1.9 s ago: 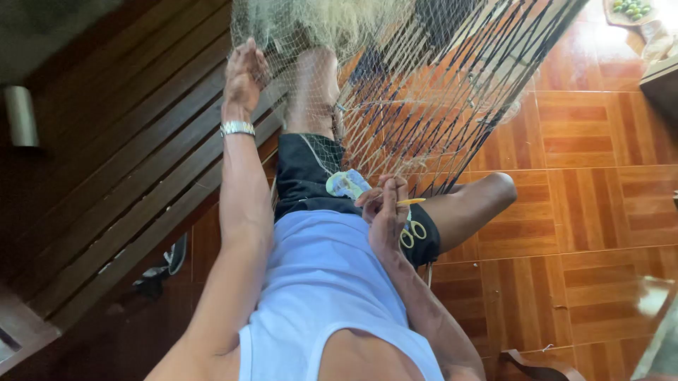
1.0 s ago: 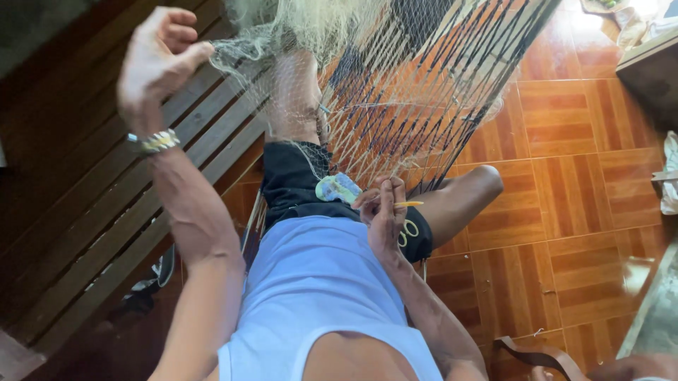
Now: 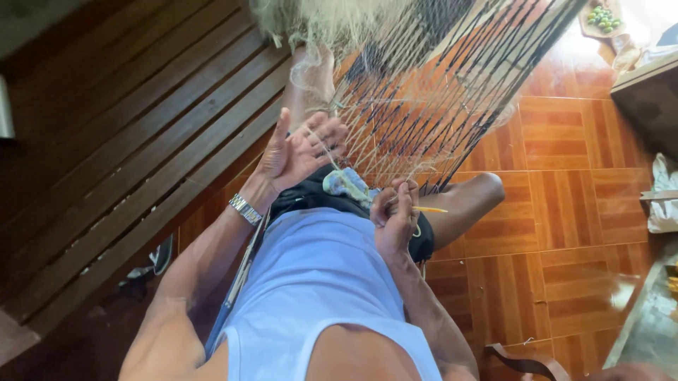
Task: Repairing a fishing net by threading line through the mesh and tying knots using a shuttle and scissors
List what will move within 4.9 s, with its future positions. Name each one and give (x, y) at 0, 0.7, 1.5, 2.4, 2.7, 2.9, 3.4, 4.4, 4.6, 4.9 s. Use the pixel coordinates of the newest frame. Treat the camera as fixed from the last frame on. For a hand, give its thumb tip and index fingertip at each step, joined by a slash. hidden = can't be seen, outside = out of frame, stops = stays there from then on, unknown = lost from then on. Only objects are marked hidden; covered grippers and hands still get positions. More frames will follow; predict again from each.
pale fine-mesh fishing net: (323, 32) (317, 48) (312, 53) (306, 61) (308, 58) (307, 57) (307, 51) (288, 92) (288, 94) (287, 86)
yellow netting shuttle: (422, 208) (419, 197) (431, 200) (424, 201) (422, 200) (422, 201) (417, 199) (377, 186) (369, 184) (357, 195)
left hand: (282, 111)/(322, 113) (310, 126)/(318, 126) (308, 127)/(306, 115) (295, 121)/(289, 125) (294, 120)/(288, 123) (295, 120)/(290, 123) (290, 118)/(284, 122) (285, 122)/(272, 130) (287, 120)/(275, 129) (280, 124)/(277, 136)
right hand: (405, 186)/(396, 183) (395, 182)/(381, 171) (407, 178)/(397, 174) (400, 180)/(389, 176) (399, 180)/(389, 176) (398, 180)/(387, 176) (393, 179)/(381, 177) (403, 183)/(402, 181) (373, 195)/(376, 193) (353, 198)/(353, 192)

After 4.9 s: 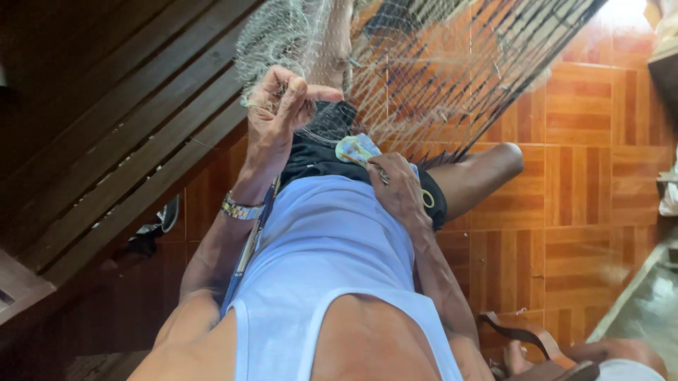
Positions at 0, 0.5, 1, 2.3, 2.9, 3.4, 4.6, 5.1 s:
pale fine-mesh fishing net: (309, 37) (301, 19) (304, 14) (290, 19) (318, 8) (311, 7) (301, 20) (300, 17)
yellow-handled scissors: (423, 195) (423, 195) (410, 204) (410, 216) (364, 287) (297, 228) (304, 218) (286, 218)
left hand: (301, 83)/(296, 97) (289, 82)/(291, 95) (283, 81)/(288, 88) (284, 93)/(282, 74) (297, 87)/(298, 91) (296, 87)/(299, 91) (286, 104)/(303, 107) (285, 102)/(298, 99)
right hand: (370, 167)/(369, 161) (415, 179)/(419, 166) (416, 203)/(423, 190) (427, 222)/(424, 214) (393, 217)/(413, 182) (350, 184)/(366, 135) (367, 197)/(378, 148) (366, 212)/(339, 183)

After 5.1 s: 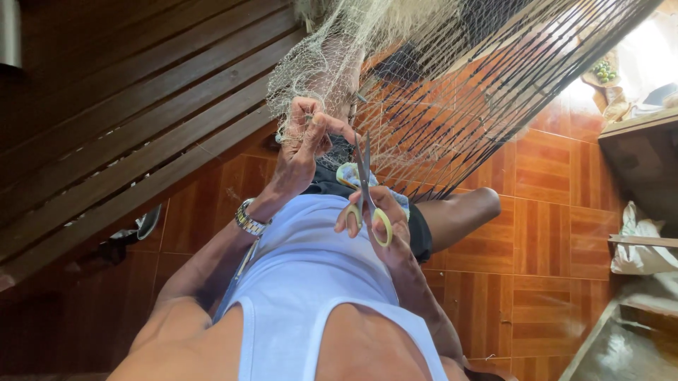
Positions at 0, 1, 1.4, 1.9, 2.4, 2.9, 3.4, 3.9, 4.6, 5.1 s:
yellow-handled scissors: (366, 193) (357, 191) (356, 189) (357, 192) (357, 189) (358, 188) (357, 187) (357, 188) (351, 198) (373, 194)
left hand: (319, 118)/(328, 118) (333, 124)/(340, 127) (327, 125)/(349, 136) (327, 127)/(331, 126) (332, 128)/(350, 135) (327, 128)/(345, 133) (329, 130)/(349, 135) (328, 130)/(352, 140) (311, 112)/(322, 119) (321, 113)/(325, 118)
right hand: (378, 226)/(352, 198) (364, 212)/(344, 194) (364, 208)/(344, 192) (366, 212)/(345, 194) (367, 207)/(344, 193) (367, 206)/(346, 192) (365, 206)/(346, 191) (363, 206)/(346, 191) (339, 228)/(344, 199) (348, 215)/(369, 171)

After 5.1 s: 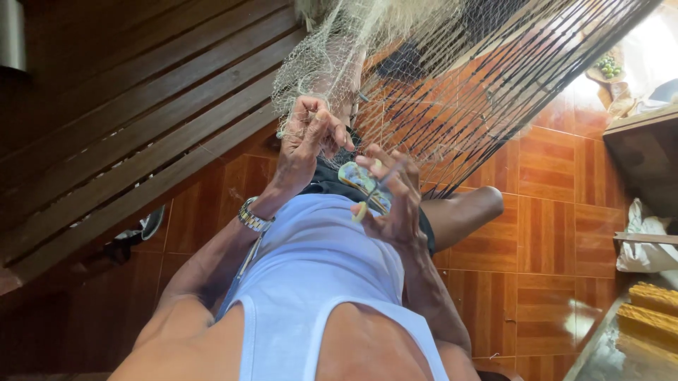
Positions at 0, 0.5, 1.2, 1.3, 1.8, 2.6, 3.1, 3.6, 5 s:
yellow-handled scissors: (374, 193) (378, 180) (362, 195) (362, 195) (363, 194) (360, 192) (359, 190) (359, 188) (419, 225)
left hand: (322, 113)/(326, 117) (322, 113)/(324, 118) (324, 118)/(328, 123) (324, 117)/(327, 122) (326, 121)/(328, 127) (329, 123)/(331, 127) (330, 124)/(332, 128) (329, 123)/(333, 127) (305, 102)/(310, 107)
right hand: (349, 214)/(370, 170) (367, 202)/(372, 169) (371, 218)/(347, 199) (371, 217)/(348, 198) (375, 217)/(351, 199) (374, 212)/(350, 197) (371, 210)/(350, 194) (370, 208)/(350, 193) (417, 231)/(425, 216)

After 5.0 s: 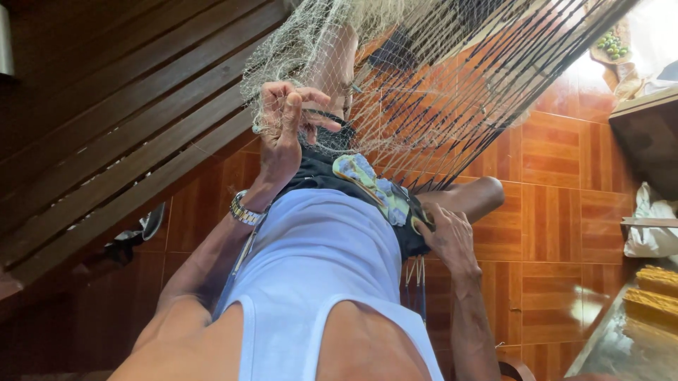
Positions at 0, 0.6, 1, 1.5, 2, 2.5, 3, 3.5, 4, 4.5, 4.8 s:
pale fine-mesh fishing net: (328, 44) (326, 75) (317, 48) (321, 30) (332, 23) (322, 10) (326, 14) (332, 22) stops
yellow netting shuttle: hidden (369, 185) (364, 175) (368, 180) (411, 192) (428, 155) (381, 126) (378, 118) (375, 122) (380, 120) (401, 119)
left hand: (291, 97)/(297, 102) (303, 96)/(303, 101) (290, 98)/(298, 103) (277, 98)/(291, 105) (281, 100)/(293, 105) (284, 102)/(296, 105) (296, 113)/(307, 116) (301, 117)/(312, 121) (302, 116)/(311, 121) (297, 115)/(306, 120) (292, 109)/(300, 114)
right hand: (416, 223)/(424, 208) (395, 205)/(395, 200) (365, 190)/(365, 182) (373, 196)/(375, 193) (419, 194)/(421, 184) (436, 174)/(434, 161) (410, 141)/(402, 127) (402, 130)/(393, 119) (399, 128)/(390, 118) (406, 124)/(394, 113) (415, 134)/(411, 122)

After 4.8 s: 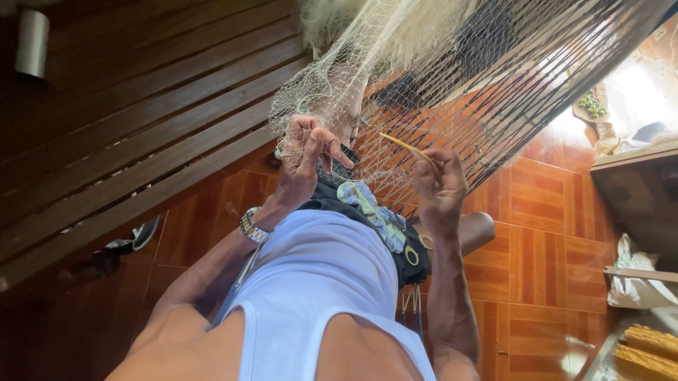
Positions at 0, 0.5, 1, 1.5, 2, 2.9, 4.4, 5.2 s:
pale fine-mesh fishing net: (358, 61) (359, 64) (361, 62) (370, 69) (381, 62) (380, 62) (337, 74) (344, 76)
yellow netting shuttle: (412, 149) (431, 151) (377, 150) (407, 147) (462, 139) (515, 139) (439, 161) (449, 145)
left hand: (316, 131)/(321, 136) (315, 131)/(319, 134) (368, 168)/(359, 122) (355, 147)/(357, 143) (352, 146)/(354, 146) (349, 141)/(348, 143) (270, 103)/(275, 106) (281, 112)/(288, 115)
right hand: (424, 164)/(421, 153) (433, 174)/(424, 159) (390, 178)/(382, 163) (416, 173)/(412, 160) (456, 162)/(451, 138) (502, 153)/(499, 135) (453, 180)/(444, 174) (450, 169)/(444, 152)

